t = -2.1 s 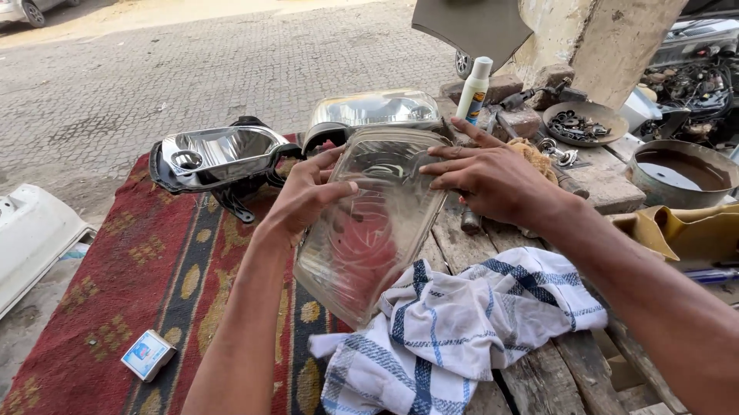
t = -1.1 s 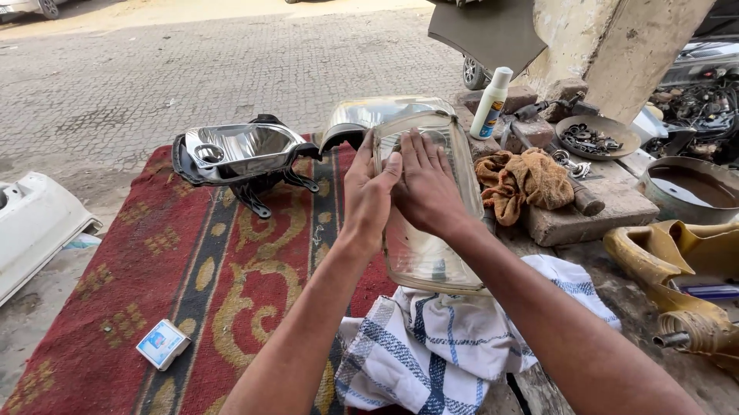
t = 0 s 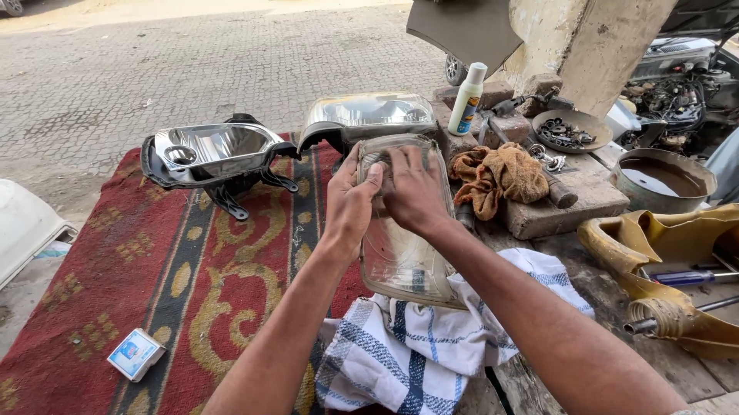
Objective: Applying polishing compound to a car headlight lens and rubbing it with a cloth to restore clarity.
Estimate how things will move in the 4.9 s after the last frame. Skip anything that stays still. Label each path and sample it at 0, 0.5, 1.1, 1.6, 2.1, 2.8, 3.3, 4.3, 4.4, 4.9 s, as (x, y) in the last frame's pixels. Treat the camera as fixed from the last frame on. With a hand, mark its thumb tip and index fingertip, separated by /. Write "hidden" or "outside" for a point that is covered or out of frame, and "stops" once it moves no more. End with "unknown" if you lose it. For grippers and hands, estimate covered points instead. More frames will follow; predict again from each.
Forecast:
clear headlight lens: (406, 219) (385, 203) (400, 225) (396, 229) (389, 220) (391, 229) (387, 227) (387, 223) (382, 224) (372, 207)
left hand: (380, 164)/(362, 138) (360, 156)/(338, 129) (365, 164)/(358, 145) (364, 166)/(360, 148) (356, 164)/(345, 145) (366, 167)/(360, 146) (361, 168)/(353, 149) (365, 166)/(352, 143) (365, 167)/(353, 144) (344, 159)/(325, 137)
right hand: (382, 169)/(385, 152) (360, 218)/(388, 207) (363, 196)/(359, 165) (368, 206)/(358, 176) (337, 243)/(388, 222) (360, 185)/(362, 167) (363, 188)/(399, 188) (362, 182)/(403, 163) (357, 185)/(397, 169) (348, 218)/(385, 210)

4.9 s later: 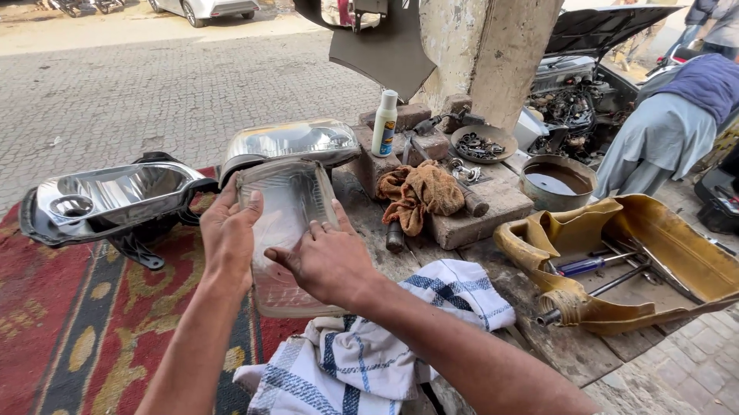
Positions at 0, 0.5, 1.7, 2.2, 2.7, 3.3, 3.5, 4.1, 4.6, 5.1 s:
clear headlight lens: (293, 237) (309, 243) (307, 240) (315, 252) (309, 247) (313, 243) (318, 246) (325, 258) (313, 255) (312, 259)
left hand: (256, 193)/(236, 172) (266, 198)/(251, 175) (266, 187)/(253, 166) (271, 191)/(265, 170) (280, 188)/(267, 159) (265, 193)/(258, 174) (272, 195)/(266, 176) (286, 195)/(282, 180) (277, 194)/(270, 175) (276, 198)/(269, 177)
right hand: (264, 252)/(309, 238) (271, 227)/(313, 197) (271, 247)/(308, 231) (268, 257)/(272, 224) (318, 210)/(326, 199) (270, 280)/(269, 249) (264, 269)/(272, 232) (295, 228)/(285, 206) (316, 219)/(326, 188) (323, 219)/(324, 202)

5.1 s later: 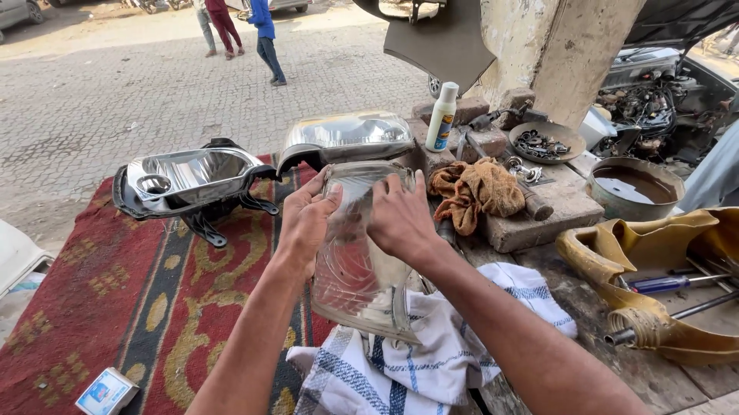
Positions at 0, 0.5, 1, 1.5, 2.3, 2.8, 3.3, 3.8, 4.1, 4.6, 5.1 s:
clear headlight lens: (364, 250) (366, 250) (363, 239) (365, 244) (340, 200) (361, 227) (365, 244) (353, 223) (350, 222) (347, 226) (310, 223)
left hand: (335, 188)/(328, 167) (338, 185)/(331, 164) (334, 176)/(321, 155) (336, 182)/(326, 162) (303, 166)/(286, 141) (325, 177)/(315, 155) (344, 185)/(335, 160) (321, 175)/(302, 148) (320, 175)/(303, 148) (312, 178)/(301, 154) (273, 173)/(262, 154)
right hand: (376, 211)/(378, 194) (375, 209)/(385, 187) (363, 213)/(370, 182) (351, 220)/(335, 186) (292, 309)/(297, 244) (298, 293)/(314, 240) (349, 189)/(383, 184) (311, 299)/(361, 263) (313, 307)/(364, 248) (324, 262)/(341, 275) (414, 318)/(414, 313)

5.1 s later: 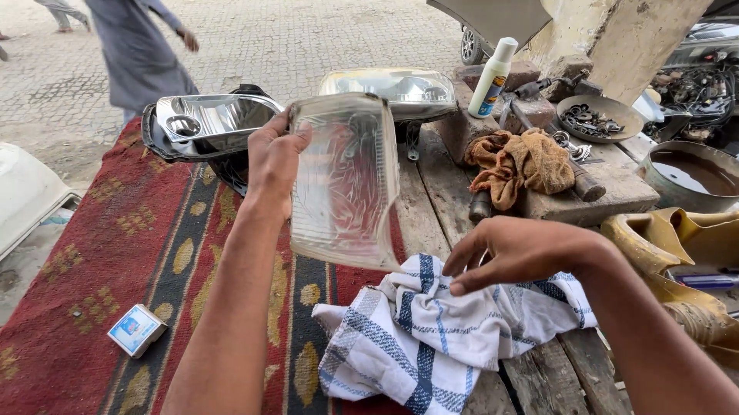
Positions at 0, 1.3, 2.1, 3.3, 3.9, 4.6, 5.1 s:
clear headlight lens: (343, 182) (362, 255) stops
white cloth with blue checks: (445, 329) (465, 258) (451, 258) (516, 264) (528, 282) (520, 261) (509, 252)
left hand: (310, 123)/(299, 103) (420, 125)/(423, 179) (414, 126)/(415, 137) (492, 141)/(497, 188) (503, 145)/(494, 187) (504, 142)/(512, 157) (488, 121)/(462, 150)
right hand: (449, 290)/(446, 285) (573, 152)/(572, 169) (491, 129)/(478, 156) (542, 129)/(522, 156) (532, 181)/(511, 184) (538, 161)/(507, 173) (573, 149)/(547, 159)

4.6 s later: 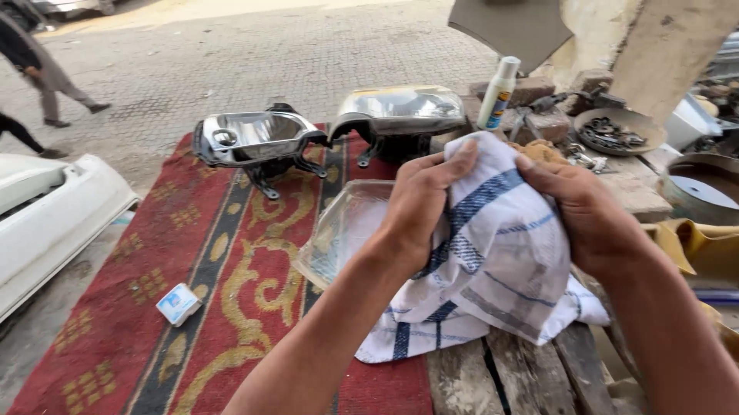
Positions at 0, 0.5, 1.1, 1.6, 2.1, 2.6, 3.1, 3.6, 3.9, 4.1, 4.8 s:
clear headlight lens: (352, 234) (352, 234) (352, 234) (352, 234) (352, 234) (362, 248) (357, 197) (392, 138) (376, 152) (365, 157) (376, 173)
white cloth with blue checks: (485, 248) (482, 243) (489, 251) (509, 242) (495, 244) (484, 251) (492, 247) (485, 254) (448, 275) (438, 283) (440, 284)
left hand: (478, 147)/(490, 160) (465, 129)/(450, 155) (470, 151)/(481, 159) (494, 138)/(482, 162) (446, 178)/(435, 189) (342, 219)/(348, 198) (339, 160)/(339, 144) (366, 140)/(349, 58) (382, 166)/(369, 84) (377, 169)/(367, 92) (385, 181)/(380, 108)
right hand: (518, 165)/(493, 176) (554, 155)/(533, 164) (518, 145)/(513, 166) (523, 157)/(521, 156) (527, 187)/(518, 168) (514, 177)/(504, 159) (515, 172)/(506, 153) (502, 164)/(520, 145) (411, 166)/(424, 144) (390, 202)/(384, 165) (401, 183)/(395, 156)

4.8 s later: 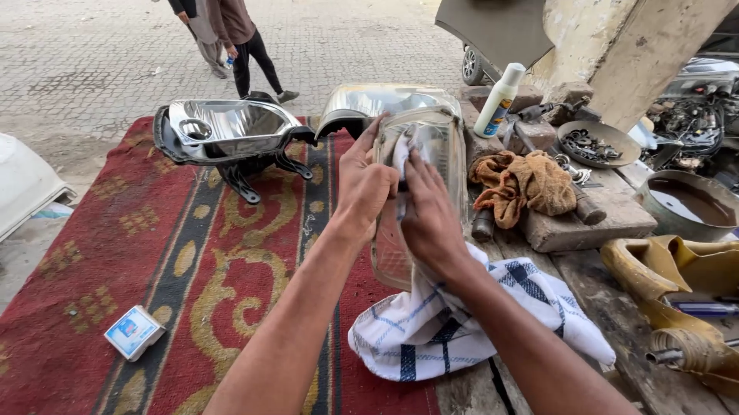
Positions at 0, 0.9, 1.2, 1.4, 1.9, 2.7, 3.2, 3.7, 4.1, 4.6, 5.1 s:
clear headlight lens: (420, 196) (406, 211) (408, 209) (412, 214) (421, 210) (405, 214) (403, 210) (422, 211) (440, 211) (450, 218) (454, 217)
white cloth with blue checks: (450, 305) (438, 300) (436, 298) (438, 299) (442, 305) (442, 301) (433, 303) (433, 306) (429, 308) (429, 315) (433, 316)
left hand: (394, 192)/(390, 109) (396, 201)/(400, 119) (395, 196)/(398, 114) (400, 201)/(404, 125) (393, 197)/(397, 127) (408, 192)/(418, 119) (400, 189)/(413, 110) (399, 192)/(405, 114) (397, 195)/(404, 114) stops
right hand: (409, 194)/(401, 162) (416, 177)/(416, 146) (405, 180)/(424, 140) (417, 177)/(448, 161) (407, 191)/(405, 152) (423, 176)/(458, 154) (435, 173)/(437, 147) (442, 188)/(452, 154) (438, 186)/(457, 149) (435, 189)/(446, 164) (438, 208)/(442, 178)

